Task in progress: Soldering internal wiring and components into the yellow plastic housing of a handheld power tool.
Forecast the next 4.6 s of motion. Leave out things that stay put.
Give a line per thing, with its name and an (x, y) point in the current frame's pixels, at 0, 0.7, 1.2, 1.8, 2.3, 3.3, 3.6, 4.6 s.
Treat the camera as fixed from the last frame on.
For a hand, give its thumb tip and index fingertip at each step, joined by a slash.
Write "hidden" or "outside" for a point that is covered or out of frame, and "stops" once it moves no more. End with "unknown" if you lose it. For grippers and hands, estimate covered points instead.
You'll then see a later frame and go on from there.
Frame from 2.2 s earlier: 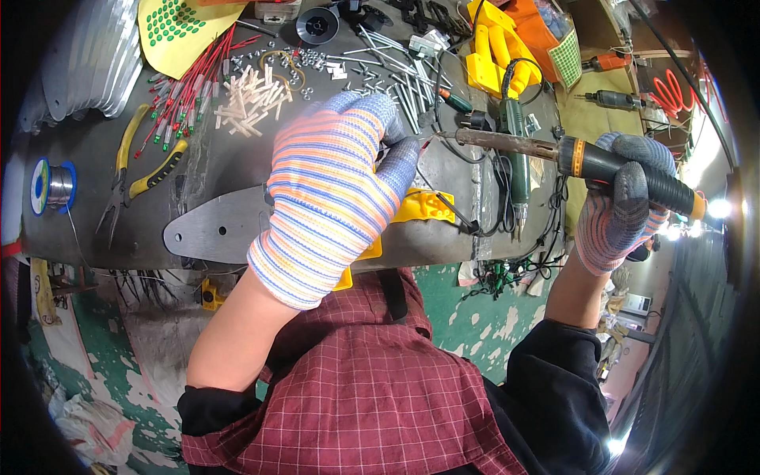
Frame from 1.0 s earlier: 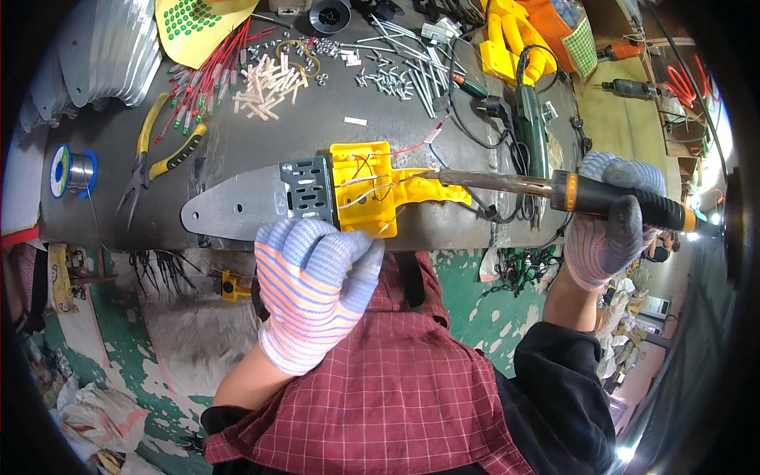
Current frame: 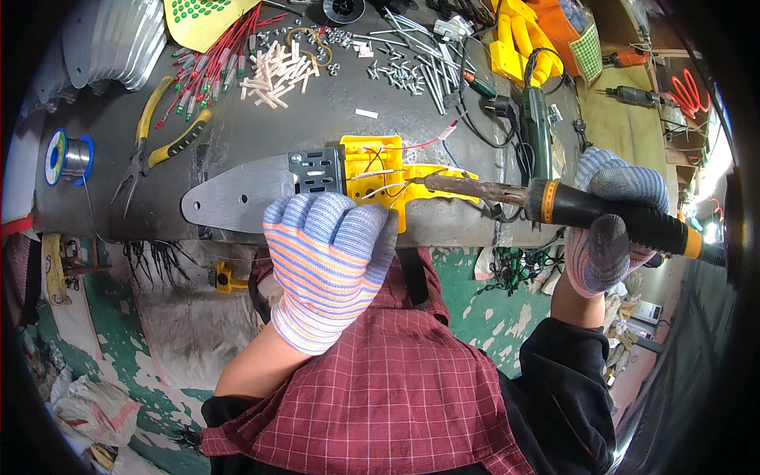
soldering iron with black and orange handle: (541, 201) (537, 203) (544, 208) (613, 162) outside outside stops
left hand: (378, 222)/(378, 214) (375, 219)/(373, 211) (380, 218)/(383, 209) (244, 217)/(235, 213) (287, 295)/(285, 283) (379, 198)/(384, 169) (377, 194)/(381, 180) (370, 198)/(384, 181)
right hand: (583, 225)/(611, 179) (577, 238)/(615, 186) (578, 240)/(614, 190) (680, 199)/(662, 157) outside (448, 182)/(455, 167) (435, 184)/(436, 168) (427, 186)/(426, 172)

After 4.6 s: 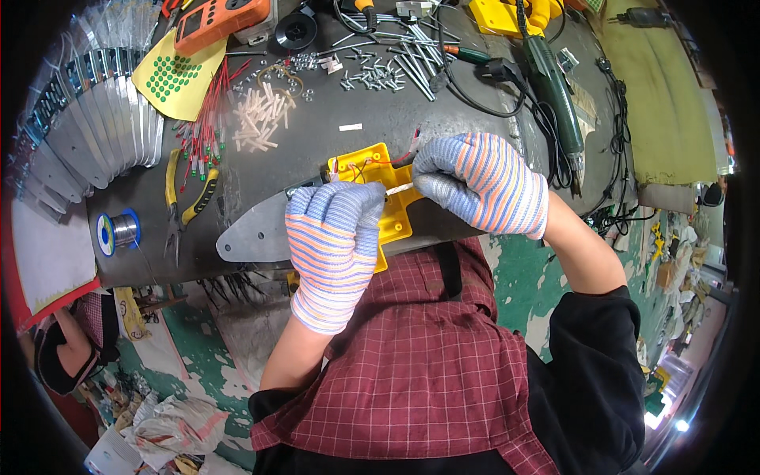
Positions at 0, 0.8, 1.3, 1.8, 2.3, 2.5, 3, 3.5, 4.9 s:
yellow tool housing with metal blade and wires: (341, 196) (344, 189) (359, 186) (359, 186) (359, 186) (359, 186) (359, 186) (359, 186) (352, 200)
small white and metal switch: (412, 8) (412, 8) (412, 8) (424, 5) outside hidden (480, 209) (494, 261) (501, 258)
left hand: (373, 208)/(378, 191) (374, 207)/(373, 194) (371, 214)/(364, 194) (313, 238)/(301, 226) (337, 260)/(329, 252) (367, 277)/(359, 250) (476, 240)/(461, 183) (324, 222)/(286, 164) (340, 247)/(295, 180)
right hand: (421, 187)/(422, 170) (494, 189)/(492, 164) (510, 182)/(517, 146) (431, 19)/outside outside (619, 1)/outside (562, 174)/(558, 100) (496, 242)/(466, 209) (485, 211)/(461, 204)

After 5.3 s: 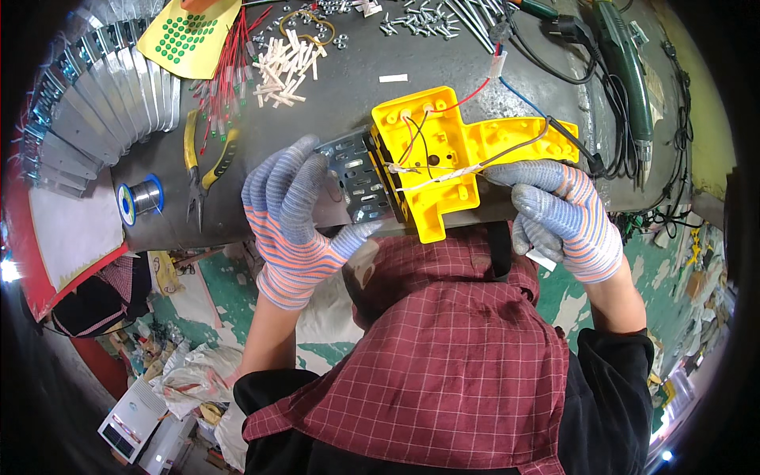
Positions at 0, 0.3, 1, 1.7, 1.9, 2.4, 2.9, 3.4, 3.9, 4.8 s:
yellow tool housing with metal blade and wires: (392, 165) (391, 166) (394, 167) (406, 134) (409, 127) stops
small white and metal switch: (539, 255) (538, 255) (527, 263) hidden hidden hidden (476, 264) (470, 180) (458, 154) (434, 153)
left hand: (376, 218)/(321, 150) (378, 223)/(315, 147) (380, 223)/(317, 147) (400, 207)/(406, 140) (407, 186)/(421, 145) (400, 187)/(419, 135) (411, 191)/(416, 131) (431, 194)/(418, 120) (431, 192)/(414, 117) (432, 190)/(409, 116)
right hand: (521, 192)/(492, 183) (519, 196)/(490, 186) (503, 209)/(476, 194) (459, 179)/(446, 143) (446, 182)/(438, 134) (444, 198)/(445, 167) (471, 281)/(459, 212) (483, 209)/(467, 114) (467, 185)/(462, 113) (471, 166)/(456, 128)

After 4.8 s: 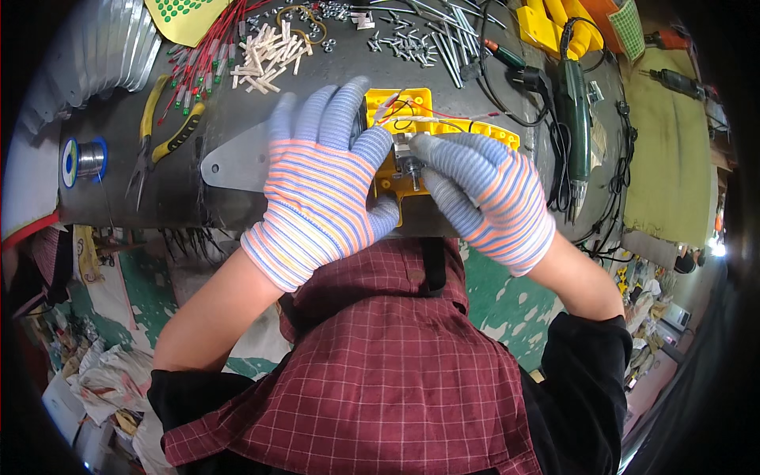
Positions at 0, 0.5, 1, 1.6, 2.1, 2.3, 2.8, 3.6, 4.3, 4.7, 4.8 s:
yellow tool housing with metal blade and wires: (369, 145) (375, 138) (375, 138) (372, 139) (374, 136) (376, 136) (390, 134) (398, 125) (394, 132) stops
small white and metal switch: (407, 158) (408, 156) (402, 157) (398, 151) (389, 148) (399, 151) (405, 171) (415, 175) (420, 172) (406, 181) (404, 183)
left hand: (381, 201)/(374, 128) (365, 188)/(379, 123) (354, 194)/(378, 121) (363, 189)/(371, 92) (365, 187)/(356, 94) (359, 181)/(356, 91) (360, 160)/(402, 89) (407, 201)/(394, 159) (398, 193)/(395, 154) (394, 203)/(387, 168) (394, 206)/(388, 170)
right hand: (426, 181)/(420, 144) (406, 189)/(420, 140) (393, 190)/(418, 143) (386, 185)/(415, 149) (394, 184)/(408, 148) (418, 181)/(422, 144) (411, 210)/(408, 173) (426, 213)/(419, 183) (453, 202)/(456, 178) (432, 188)/(438, 170) (429, 187)/(434, 170)

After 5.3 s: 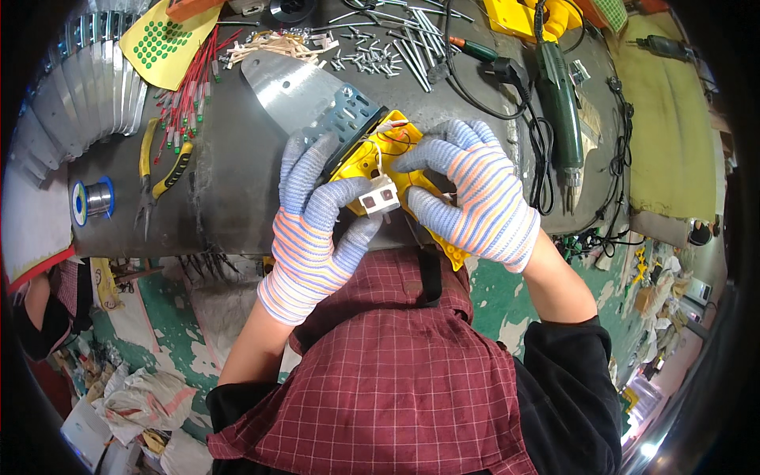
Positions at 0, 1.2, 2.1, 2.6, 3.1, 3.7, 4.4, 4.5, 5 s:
soldering iron with black and orange handle: hidden hidden outside outside outside (494, 100) (486, 99) stops
short length of solder wire: hidden hidden (277, 330) (301, 270) (296, 196) (316, 201) (325, 196) (328, 194) (336, 193)
left hand: (376, 216)/(364, 182) (288, 256)/(280, 238) (264, 329)/(260, 301) (300, 285)/(291, 270) (288, 217)/(275, 201) (302, 205)/(296, 200) (305, 212)/(311, 194) (307, 213)/(313, 194) (318, 205)/(320, 191)
right hand: (417, 197)/(413, 176) (433, 308)/(430, 272) (352, 334)/(346, 310) (451, 169)/(442, 145) outside (526, 67)/(508, 69) (517, 72)/(500, 70) stops

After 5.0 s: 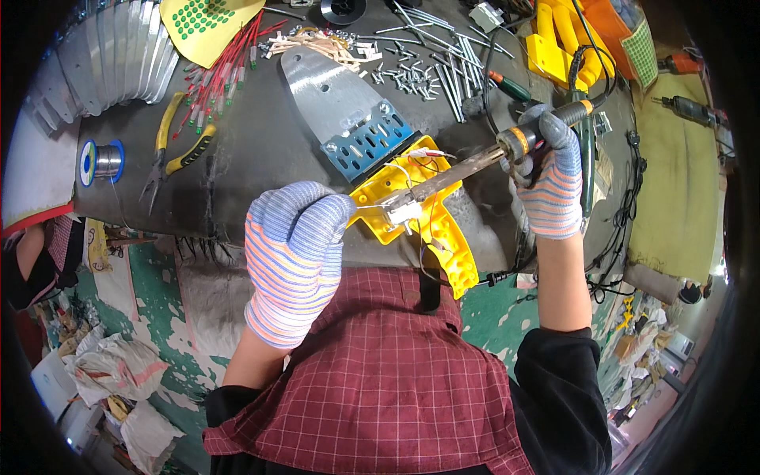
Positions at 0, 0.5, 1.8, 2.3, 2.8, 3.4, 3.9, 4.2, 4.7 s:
short length of solder wire: (356, 208) (368, 206) hidden (259, 168) (259, 168) (258, 169) (256, 170) (259, 171) (265, 164)
left hand: (336, 215)/(342, 204) (342, 217)/(355, 201) (392, 159)/(411, 143) (377, 181)/(383, 172) (375, 192)/(376, 178) (376, 191)/(381, 178) (382, 194)/(377, 183) (385, 196)/(375, 185) (380, 191)/(372, 186)

